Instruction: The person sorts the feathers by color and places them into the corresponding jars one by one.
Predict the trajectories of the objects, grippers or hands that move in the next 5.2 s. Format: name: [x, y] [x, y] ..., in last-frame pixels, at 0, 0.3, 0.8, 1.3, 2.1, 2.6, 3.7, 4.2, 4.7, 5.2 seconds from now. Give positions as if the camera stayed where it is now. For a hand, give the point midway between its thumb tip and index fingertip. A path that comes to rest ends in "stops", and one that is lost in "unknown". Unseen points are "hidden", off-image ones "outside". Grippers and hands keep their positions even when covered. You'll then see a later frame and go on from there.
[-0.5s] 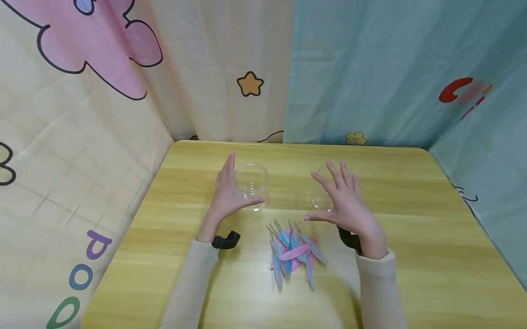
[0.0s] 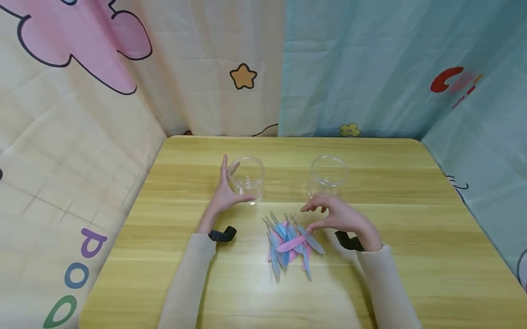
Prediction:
pale blue feather: [312, 241] [312, 241] [311, 240] [312, 240] [302, 227] [283, 193] [248, 188] stops
pink feather: [291, 243] [291, 243] [291, 243] [291, 243] [302, 248] stops
left hand: [236, 176] [239, 178] [244, 180] [244, 180] [244, 183] stops
right hand: [304, 223] [306, 231] [296, 225] [296, 225] [295, 211] [285, 176] [271, 180] [292, 222] [290, 227] [289, 227]

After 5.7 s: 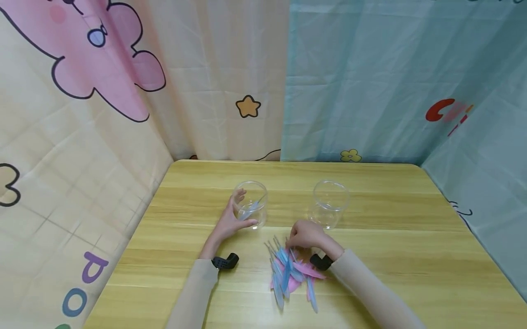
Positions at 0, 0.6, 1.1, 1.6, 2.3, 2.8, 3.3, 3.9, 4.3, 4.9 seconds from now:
light blue feather: [294, 256] [287, 246] [273, 209] [256, 190] [252, 207] stops
bright blue feather: [287, 276] [287, 276] [287, 276] [287, 276] [287, 276] [287, 276] [284, 275] [293, 274] [292, 270] [276, 218]
right hand: [291, 247] [283, 226] [277, 192] [263, 174] [269, 197] [288, 243] [291, 258] [290, 259] [287, 250] [278, 200]

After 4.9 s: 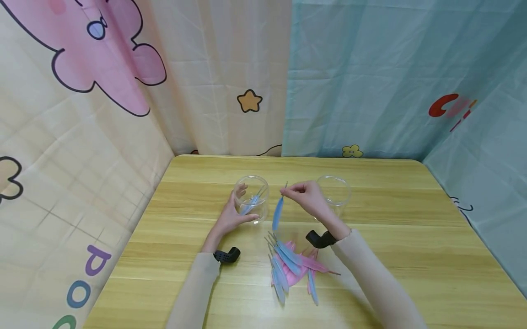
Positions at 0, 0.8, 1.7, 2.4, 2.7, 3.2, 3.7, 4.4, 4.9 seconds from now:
bright blue feather: [278, 213] [254, 202] [252, 203] [252, 203] [252, 203] [252, 203] hidden hidden hidden
light blue feather: [291, 254] [291, 254] [291, 254] [291, 255] [291, 253] [281, 234] [270, 195] [257, 202] [253, 203]
right hand: [280, 195] [260, 182] [277, 240] [274, 245] [276, 243] [271, 214] [273, 174] [262, 183] [274, 219]

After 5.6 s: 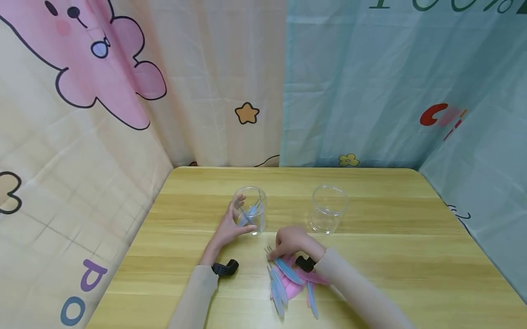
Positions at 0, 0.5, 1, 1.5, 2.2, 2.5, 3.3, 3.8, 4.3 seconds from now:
light blue feather: [289, 272] [288, 272] [288, 272] [289, 265] [271, 226] [266, 209] [262, 206] [259, 218] [259, 218]
right hand: [275, 258] [274, 259] [275, 259] [277, 252] [270, 207] [271, 188] [261, 187] [264, 210] [272, 252]

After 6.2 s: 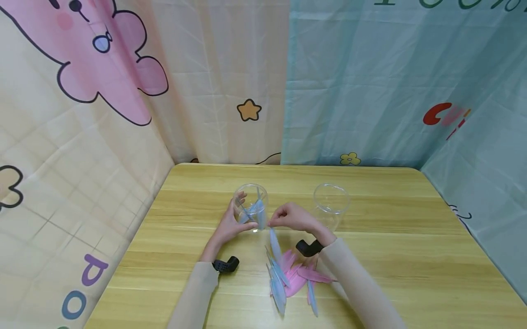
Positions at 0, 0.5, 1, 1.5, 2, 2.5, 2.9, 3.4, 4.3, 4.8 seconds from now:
light blue feather: [275, 244] [264, 205] [259, 203] [255, 211] hidden hidden hidden hidden hidden hidden
light blue feather: [281, 273] [281, 273] [281, 273] [281, 273] [281, 273] [281, 273] [280, 273] [281, 272] [262, 214] [258, 202]
right hand: [268, 227] [270, 188] [264, 185] [265, 204] [269, 237] [270, 256] [270, 259] [270, 259] [267, 198] [262, 188]

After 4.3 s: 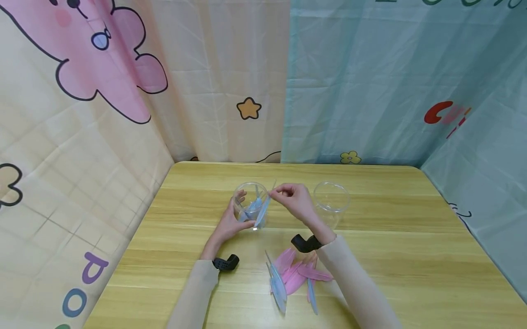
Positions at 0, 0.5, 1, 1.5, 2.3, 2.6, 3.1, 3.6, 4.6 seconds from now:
light blue feather: [262, 212] [258, 201] [256, 207] hidden hidden hidden hidden hidden hidden
light blue feather: [280, 284] [280, 284] [280, 284] [280, 284] [278, 284] [281, 276] [281, 261] [267, 210] [253, 207]
grayish blue feather: [279, 296] [279, 296] [279, 296] [279, 296] [279, 296] [266, 295] stops
right hand: [268, 197] [262, 186] [271, 193] [275, 243] [269, 265] [269, 264] [270, 246] [273, 193] [259, 199]

